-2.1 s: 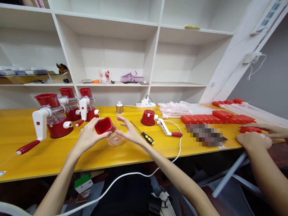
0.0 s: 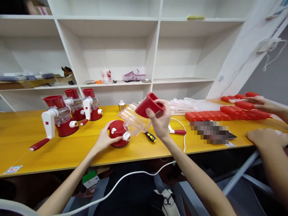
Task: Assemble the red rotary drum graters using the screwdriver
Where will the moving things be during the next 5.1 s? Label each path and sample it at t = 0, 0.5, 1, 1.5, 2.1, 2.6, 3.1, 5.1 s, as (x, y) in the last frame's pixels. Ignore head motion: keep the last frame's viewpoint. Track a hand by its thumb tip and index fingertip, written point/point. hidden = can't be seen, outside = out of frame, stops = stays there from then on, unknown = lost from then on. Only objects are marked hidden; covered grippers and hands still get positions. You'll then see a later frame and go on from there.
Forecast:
clear grater housing with red hopper: (140, 114) (118, 117) (116, 118) (115, 118) (119, 120) (117, 126) (116, 120) (123, 111)
red grater base: (118, 133) (119, 141) (120, 141) (119, 141) (121, 142) (122, 142) (119, 136) (123, 132)
metal grater drum: (122, 107) hidden hidden hidden hidden hidden hidden (113, 112)
left hand: (122, 137)/(117, 121) (124, 141)/(120, 127) (124, 137)/(119, 129) (123, 136)/(120, 131) (124, 137)/(119, 129) (124, 138)/(119, 131) (123, 137)/(115, 125) (118, 113)/(113, 111)
right hand: (146, 108)/(153, 104) (113, 113)/(120, 107) (109, 115)/(119, 110) (114, 114)/(117, 113) (110, 113)/(115, 112) (116, 108)/(115, 113) (110, 107)/(113, 108) (132, 111)/(134, 106)

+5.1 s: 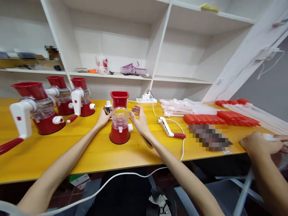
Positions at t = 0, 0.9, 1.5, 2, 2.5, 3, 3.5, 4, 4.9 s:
metal grater drum: (108, 109) (100, 116) (117, 114) (115, 114) (114, 114) (115, 115) (118, 115) (114, 115) (114, 117)
left hand: (114, 111)/(108, 108) (100, 113)/(101, 108) (106, 105)/(112, 105) (105, 107)/(105, 109) (106, 105)/(107, 103) (106, 104)/(109, 103) (108, 99)/(117, 103) (102, 109)/(102, 107) (112, 112)/(114, 111)
right hand: (131, 110)/(134, 105) (125, 112)/(127, 100) (126, 113)/(127, 100) (126, 114)/(127, 101) (125, 115)/(126, 101) (124, 115)/(125, 102) (123, 116)/(124, 103) (131, 109)/(129, 101) (164, 130)/(166, 129)

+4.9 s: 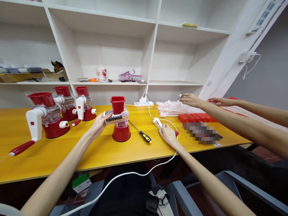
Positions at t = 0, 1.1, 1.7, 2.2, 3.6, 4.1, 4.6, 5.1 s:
metal grater drum: (114, 118) (111, 117) (108, 119) (95, 125) (92, 130) (93, 129) (96, 127) (96, 127)
white crank with red grip: (160, 126) (160, 126) (160, 126) (160, 126) (151, 148) (142, 162) (131, 163) (127, 172)
left hand: (112, 113)/(114, 113) (115, 115)/(112, 113) (104, 113)/(107, 117) (93, 123)/(93, 126) (97, 137)/(96, 133) unknown
right hand: (160, 129)/(162, 128) (160, 129)/(161, 128) (160, 129)/(161, 128) (160, 129)/(162, 128) (150, 161)/(151, 151) (128, 170)/(129, 174) (138, 179)/(133, 168) (134, 174)/(133, 178)

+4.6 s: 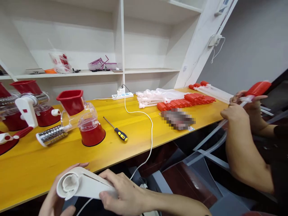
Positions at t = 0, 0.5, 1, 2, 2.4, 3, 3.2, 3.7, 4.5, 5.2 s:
white crank with red grip: (86, 185) (88, 195) (88, 196) (90, 192) (89, 194) (91, 193) (91, 187) (91, 197) (93, 200) (92, 201)
left hand: (74, 195)/(74, 167) (86, 203)/(86, 186) (89, 206)/(86, 190) (89, 199)/(89, 186) (89, 205)/(88, 188) (91, 201)/(91, 186) (87, 195)/(88, 179) (86, 201)/(87, 180) (88, 209)/(91, 190) (90, 208)/(94, 186)
right hand: (98, 202)/(96, 185) (94, 195)/(99, 196) (94, 193)/(100, 193) (92, 192)/(100, 192) (93, 194)/(100, 194) (93, 193)/(99, 193) (97, 189)/(100, 188) (92, 210)/(95, 197) (91, 212)/(88, 202) outside/(87, 206)

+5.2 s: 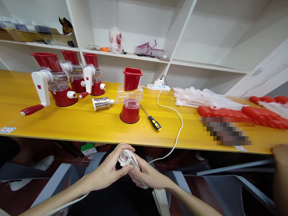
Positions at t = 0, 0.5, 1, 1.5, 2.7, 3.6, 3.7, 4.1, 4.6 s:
white crank with red grip: (131, 161) (131, 164) (128, 154) (129, 159) (127, 158) (127, 159) (126, 160) (130, 167) (129, 156)
left hand: (131, 165)/(133, 152) (131, 167)/(131, 154) (128, 158)/(125, 145) (130, 168)/(129, 152) (130, 170)/(130, 152) (128, 168)/(128, 152) (128, 169)/(127, 153) (129, 173)/(130, 158) (127, 159)/(125, 150)
right hand: (128, 169)/(124, 163) (132, 165)/(127, 165) (131, 164)/(129, 150) (129, 168)/(128, 153) (132, 170)/(129, 153) (129, 170)/(127, 154) (129, 170)/(126, 156) (130, 175)/(126, 173) (128, 162)/(132, 163)

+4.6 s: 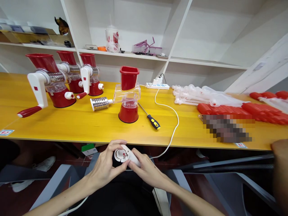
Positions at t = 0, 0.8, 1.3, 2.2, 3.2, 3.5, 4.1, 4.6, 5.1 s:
left hand: (126, 159)/(123, 150) (123, 155)/(123, 158) (123, 157)/(122, 161) (123, 156)/(122, 158) (126, 156)/(126, 142) (127, 157)/(126, 146) (127, 155)/(126, 145) (126, 156)/(128, 144) (126, 156)/(126, 149)
right hand: (127, 162)/(131, 162) (128, 158)/(128, 161) (128, 158)/(128, 162) (128, 156)/(128, 160) (129, 156)/(128, 160) (129, 157)/(128, 161) (128, 159)/(128, 160) (129, 158)/(131, 160) (128, 161)/(129, 161)

